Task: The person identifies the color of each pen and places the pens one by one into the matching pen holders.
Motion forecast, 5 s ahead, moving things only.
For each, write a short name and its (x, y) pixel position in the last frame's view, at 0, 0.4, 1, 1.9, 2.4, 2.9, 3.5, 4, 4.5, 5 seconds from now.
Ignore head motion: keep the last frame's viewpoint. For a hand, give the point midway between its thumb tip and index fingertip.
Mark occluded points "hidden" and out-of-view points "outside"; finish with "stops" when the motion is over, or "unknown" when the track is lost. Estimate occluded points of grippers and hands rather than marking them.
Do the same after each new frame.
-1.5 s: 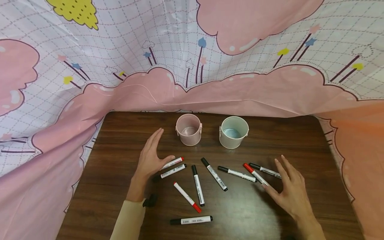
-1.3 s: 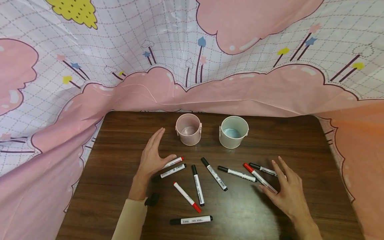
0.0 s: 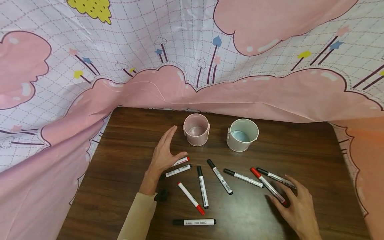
red-capped white marker: (268, 186) (268, 186) (268, 186) (274, 175) (276, 168) (268, 152) (259, 139) (247, 128) (234, 121) (220, 118)
left hand: (185, 140) (188, 138) (192, 130) (195, 125) stops
right hand: (275, 190) (274, 190) (276, 191) (283, 180) (286, 171) (282, 152) (271, 136) (260, 124) (245, 120) (229, 116)

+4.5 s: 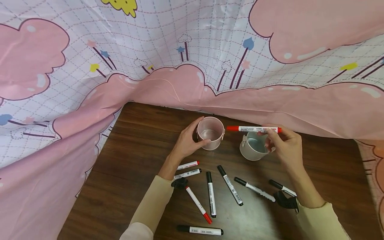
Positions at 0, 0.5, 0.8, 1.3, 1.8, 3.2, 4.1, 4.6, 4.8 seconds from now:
red-capped white marker: (254, 129) (238, 125) (231, 121) (224, 123) (219, 126) (212, 134) stops
right hand: (266, 129) (248, 123) (240, 122) (232, 124) (226, 126) (218, 127) (221, 138) (217, 152) (216, 156)

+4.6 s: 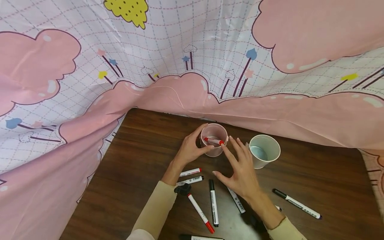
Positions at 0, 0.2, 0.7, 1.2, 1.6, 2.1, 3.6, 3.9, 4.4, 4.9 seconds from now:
red-capped white marker: (201, 213) (201, 213) (201, 213) (201, 213) (201, 213) (201, 213) (201, 202) (208, 192) (219, 181) (225, 164)
right hand: (220, 158) (219, 162) (216, 172) (209, 184) (206, 196) (204, 209) (208, 202) (214, 192) (225, 181) (232, 165)

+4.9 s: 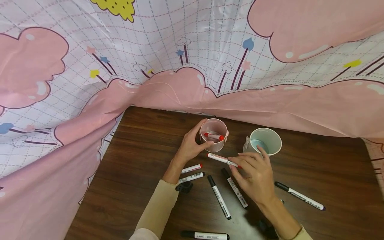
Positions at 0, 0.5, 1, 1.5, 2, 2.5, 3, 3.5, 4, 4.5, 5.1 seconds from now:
red-capped white marker: (225, 161) (227, 149) (229, 136) (226, 131) (222, 131) (216, 136) stops
left hand: (212, 131) (212, 131) (213, 131) (213, 131) (213, 131) (213, 131) (213, 131) (201, 131) (196, 135) (183, 144) (179, 152)
right hand: (232, 161) (235, 150) (235, 136) (231, 131) (228, 131) (223, 129) (224, 131) (223, 131) (222, 132) stops

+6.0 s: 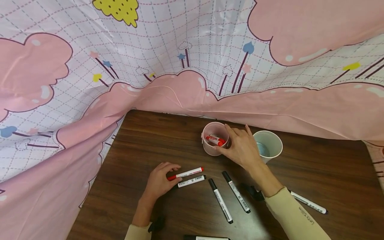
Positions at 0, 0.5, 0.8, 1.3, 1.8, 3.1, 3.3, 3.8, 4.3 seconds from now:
red-capped white marker: (186, 174) (185, 173) (182, 171) (180, 164) (177, 155) (185, 134) (184, 134) (190, 130) (195, 127)
left hand: (184, 173) (183, 173) (181, 170) (179, 163) (175, 155) (179, 135) (179, 134) (186, 130) (191, 127)

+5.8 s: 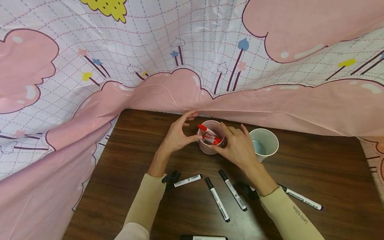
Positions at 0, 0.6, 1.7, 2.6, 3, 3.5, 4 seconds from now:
left hand: (202, 123) (203, 126) (206, 130) (191, 140) (186, 145) (179, 155) (177, 161)
right hand: (218, 135) (218, 135) (232, 136) (244, 137) (247, 137) (256, 138) (260, 138)

